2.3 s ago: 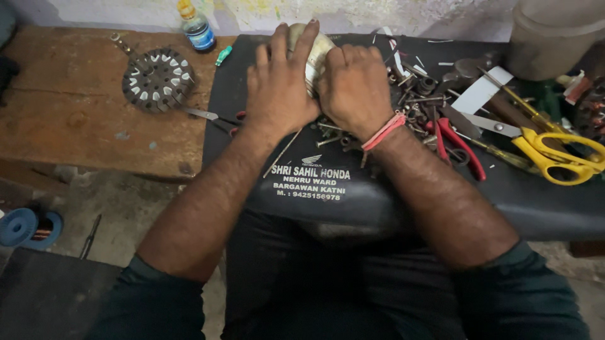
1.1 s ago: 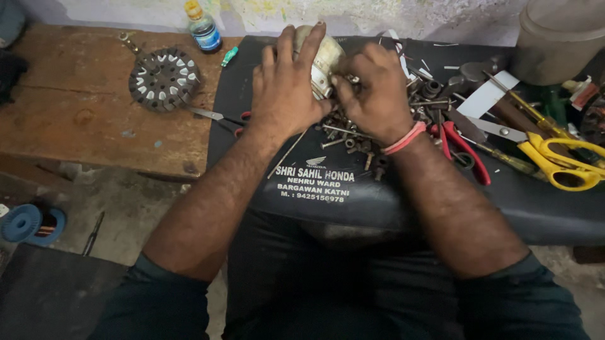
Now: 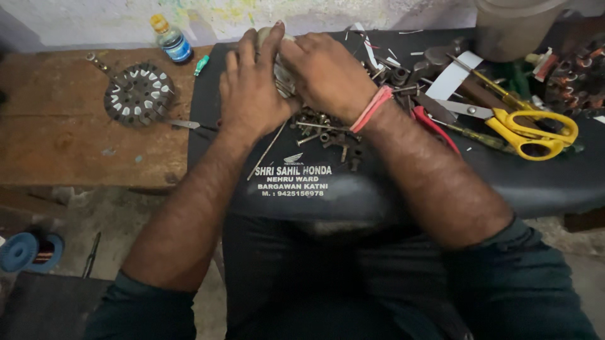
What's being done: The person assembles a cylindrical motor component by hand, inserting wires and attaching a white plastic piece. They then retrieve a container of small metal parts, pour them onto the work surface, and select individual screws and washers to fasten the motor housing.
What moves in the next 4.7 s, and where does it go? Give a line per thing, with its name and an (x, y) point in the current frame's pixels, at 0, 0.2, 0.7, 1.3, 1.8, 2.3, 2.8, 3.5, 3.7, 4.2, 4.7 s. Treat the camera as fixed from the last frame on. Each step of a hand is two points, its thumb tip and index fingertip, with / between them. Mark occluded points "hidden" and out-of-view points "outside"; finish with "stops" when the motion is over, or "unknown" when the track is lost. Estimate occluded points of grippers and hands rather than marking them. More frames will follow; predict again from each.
cylindrical metal motor housing: (280, 62) (278, 61) (282, 62) (251, 74) (241, 68) (241, 68) (239, 67) (279, 60) (285, 60) stops
small screw: hidden hidden hidden hidden hidden hidden hidden (385, 42) (330, 58) (308, 56) (311, 61)
left hand: (296, 101)/(278, 24) (296, 102)/(277, 24) (298, 104)/(272, 24) (275, 89)/(225, 20) (252, 80)/(210, 20) (254, 80)/(210, 20) (255, 84)/(207, 21) (295, 100)/(259, 19) (300, 104)/(274, 22) stops
right hand: (294, 74)/(289, 56) (294, 75)/(286, 46) (343, 45)/(350, 28) (400, 74)/(403, 68) (444, 43)/(451, 35) (383, 96)/(371, 87) (372, 90)/(364, 87) (382, 43)/(387, 45) (337, 63)/(339, 58) (313, 62)/(309, 54) (318, 65)/(318, 55)

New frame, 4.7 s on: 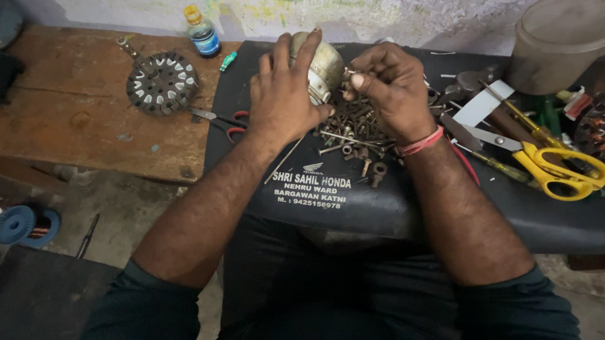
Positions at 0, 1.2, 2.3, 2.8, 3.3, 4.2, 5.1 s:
small screw: (348, 73) (331, 81) hidden hidden hidden hidden hidden
left hand: (327, 113)/(315, 32) (325, 113)/(317, 31) (322, 101)/(316, 30) (324, 98)/(318, 30) (320, 106)/(318, 31) (330, 112)/(320, 32) (330, 114)/(320, 33)
right hand: (355, 77)/(356, 67) (336, 84)/(336, 79) (333, 80)/(337, 79) (327, 79)/(334, 73) (328, 74)/(337, 78) (433, 80)/(436, 74) (414, 110)/(406, 102)

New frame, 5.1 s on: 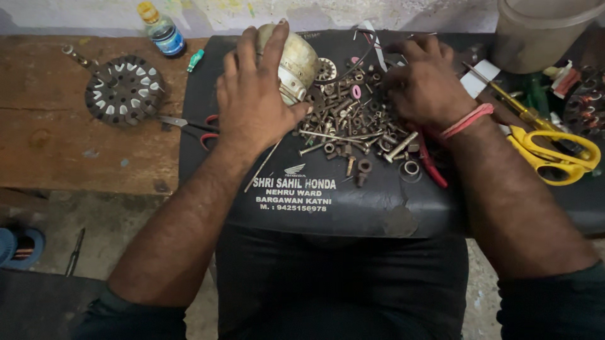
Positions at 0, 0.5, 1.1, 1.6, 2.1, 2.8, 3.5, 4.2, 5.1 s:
small screw: hidden hidden (417, 63) (415, 65) (412, 66) (301, 75) (299, 77) (300, 78) hidden
right hand: (395, 97)/(386, 88) (385, 96)/(376, 84) (429, 61)/(439, 61) (423, 73)/(445, 59) (419, 72)/(436, 59) (307, 76)/(307, 69) (302, 79)/(306, 73) (307, 79)/(307, 74) (311, 83)/(306, 74)

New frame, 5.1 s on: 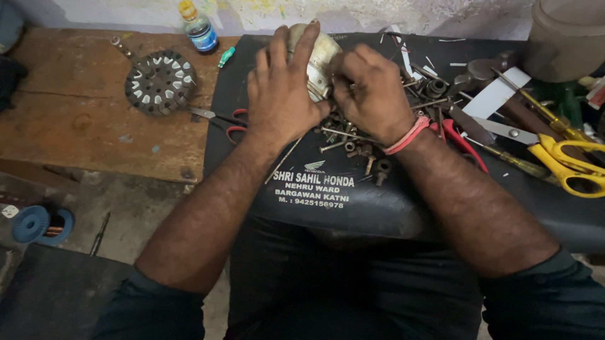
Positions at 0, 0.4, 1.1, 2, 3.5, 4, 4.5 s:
cylindrical metal motor housing: (317, 60) (315, 60) (315, 59) (316, 54) (296, 68) stops
pile of screws, nuts and washers: (355, 137) (355, 137) (355, 137) (355, 137) (395, 121) (401, 115) (393, 119)
left hand: (322, 107)/(313, 24) (320, 104)/(312, 22) (323, 107)/(311, 22) (314, 95)/(314, 18) (414, 119)/(427, 109) (387, 94)/(400, 84) (387, 61)/(398, 54)
right hand: (338, 80)/(334, 71) (332, 75)/(340, 62) (335, 69)/(342, 61) (332, 86)/(328, 73) (443, 46)/(456, 41) (436, 81)/(441, 61) (420, 92)/(416, 78)

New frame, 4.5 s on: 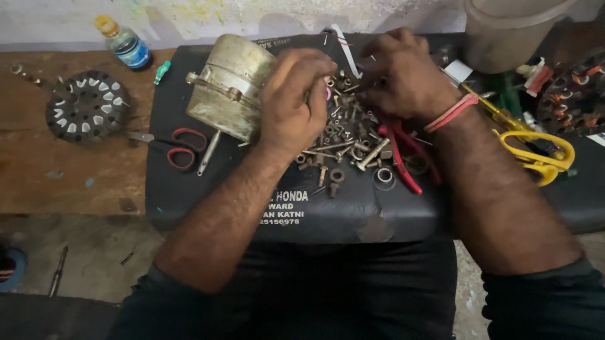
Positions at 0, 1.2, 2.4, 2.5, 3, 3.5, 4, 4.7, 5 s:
pile of screws, nuts and washers: (342, 132) (328, 123) (338, 123) (340, 125) (343, 132) (312, 129) stops
left hand: (321, 76)/(329, 70) (373, 131)/(381, 95) (354, 160)/(362, 138) (352, 136)/(352, 126) (342, 97)/(355, 84) (155, 64)/(150, 50) (175, 74)/(176, 74) (178, 75)/(182, 80) (178, 73)/(182, 80)
right hand: (368, 100)/(362, 86) (396, 50)/(403, 41) (389, 58)/(397, 42) (389, 58)/(397, 42) (366, 102)/(371, 84) (349, 134)/(339, 125) (344, 135)/(337, 122) (352, 120)/(351, 109) (340, 133)/(337, 129)

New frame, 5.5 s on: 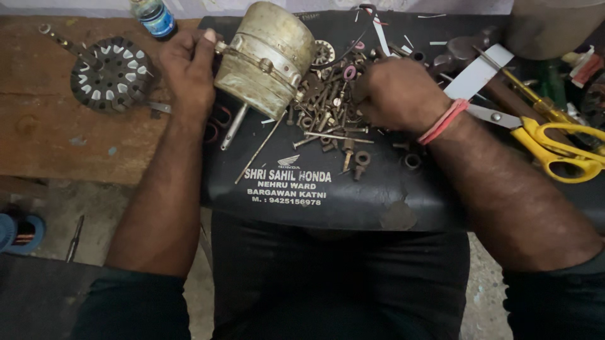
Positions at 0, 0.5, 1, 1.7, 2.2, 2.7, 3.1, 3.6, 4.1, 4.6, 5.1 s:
pile of screws, nuts and washers: (336, 106) (345, 105) (343, 105) (346, 104) (344, 106) (349, 107) (338, 107) (334, 108) (330, 109) (342, 111) (345, 109)
long thin bolt: (338, 138) (338, 138) (338, 138) (338, 138) (338, 138) (338, 138) (338, 138) (338, 138) (337, 131) (349, 132) (358, 116)
right hand: (367, 107)/(365, 103) (387, 78)/(382, 63) (405, 96)/(383, 86) (400, 64)/(394, 49) (394, 99)/(360, 82) (401, 80)/(384, 75) (381, 94)/(354, 78) (378, 92)/(347, 82) (361, 114)/(331, 105) (377, 103)/(354, 97) (381, 95)/(363, 90)

